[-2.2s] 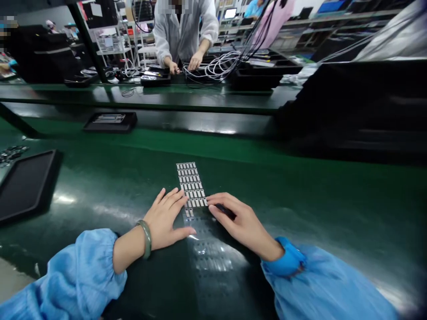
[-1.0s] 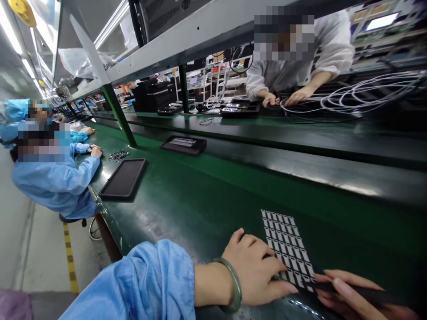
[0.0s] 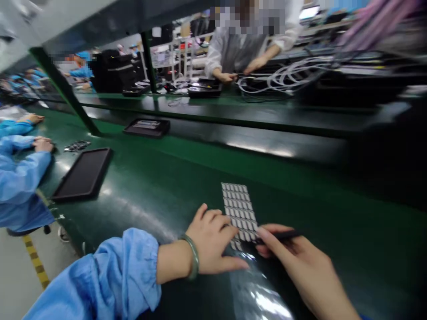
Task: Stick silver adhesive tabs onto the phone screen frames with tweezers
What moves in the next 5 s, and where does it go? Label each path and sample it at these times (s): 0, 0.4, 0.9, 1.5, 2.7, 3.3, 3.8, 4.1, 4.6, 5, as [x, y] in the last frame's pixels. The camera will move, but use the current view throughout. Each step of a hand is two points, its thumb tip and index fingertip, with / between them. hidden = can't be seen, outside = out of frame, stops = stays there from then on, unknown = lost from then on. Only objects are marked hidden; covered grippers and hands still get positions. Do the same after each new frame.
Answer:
black tweezers: hidden [268, 242] [266, 241] [287, 239] [395, 319] outside outside outside [406, 297] [388, 289]
silver adhesive tab: hidden hidden hidden [252, 246] [298, 268] [297, 273] [306, 280] [347, 286] [320, 260] [320, 264]
left hand: [252, 273]/[239, 230] [243, 268]/[238, 234] [243, 268]/[238, 233] [248, 272]/[239, 233] [303, 277]/[292, 281] [306, 279]/[293, 281] [302, 281]/[292, 283] [303, 295]/[300, 284] [297, 304]/[293, 259] [310, 305]/[301, 254]

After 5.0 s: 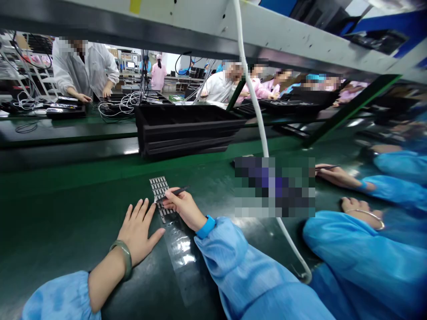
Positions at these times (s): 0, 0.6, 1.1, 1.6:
left hand: [161, 227]/[154, 204] [93, 198]/[89, 188] unknown

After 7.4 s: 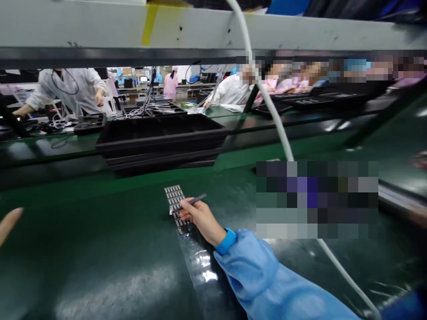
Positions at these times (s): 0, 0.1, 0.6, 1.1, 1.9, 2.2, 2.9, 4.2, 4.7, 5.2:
black tweezers: [190, 204] [190, 203] [190, 203] [189, 199] [188, 199] [188, 199] [189, 198] [233, 163] [189, 161] [150, 159]
silver adhesive tab: [171, 212] [171, 211] [171, 210] [170, 208] [170, 208] hidden hidden [228, 174] [187, 169] [150, 166]
stack of large black trays: [162, 143] [162, 143] [162, 143] [162, 143] [162, 143] [162, 143] [162, 143] [159, 143] [167, 143] [110, 138]
small black tray with phone frame: hidden hidden hidden [7, 214] [2, 213] outside hidden hidden hidden hidden

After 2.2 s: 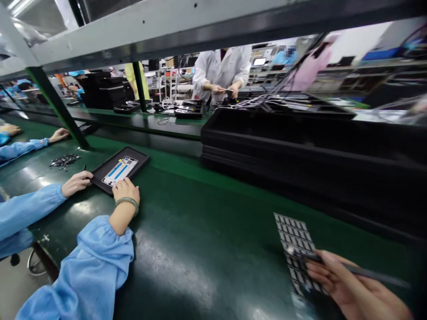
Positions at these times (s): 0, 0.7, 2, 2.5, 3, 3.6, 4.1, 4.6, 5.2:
black tweezers: [348, 269] [345, 266] outside [343, 201] [257, 168] [336, 179] [381, 232] [354, 223] [363, 219]
silver adhesive tab: hidden hidden outside [329, 212] [253, 176] [317, 188] [361, 241] [325, 228] [319, 210]
stack of large black trays: [314, 169] [314, 169] [303, 156] [303, 159] [218, 130] [212, 126] [206, 123] [207, 122] [222, 123]
left hand: [136, 186]/[128, 179] [150, 191]/[144, 183] [215, 168]/[210, 165] [205, 149]/[204, 149] [210, 148]/[208, 149] [222, 155]/[220, 156] [244, 159]/[239, 155] [245, 158]/[244, 152] [240, 211]/[246, 204]

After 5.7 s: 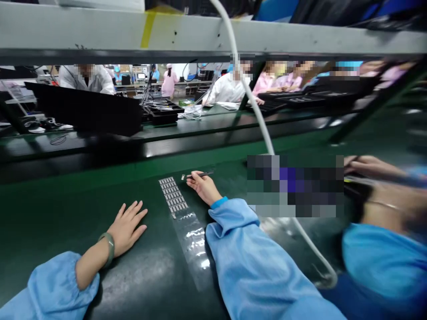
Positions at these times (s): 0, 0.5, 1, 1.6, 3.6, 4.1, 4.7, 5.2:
left hand: [144, 225]/[148, 211] [141, 229]/[147, 213] [138, 233]/[146, 214] [144, 226]/[150, 210] unknown

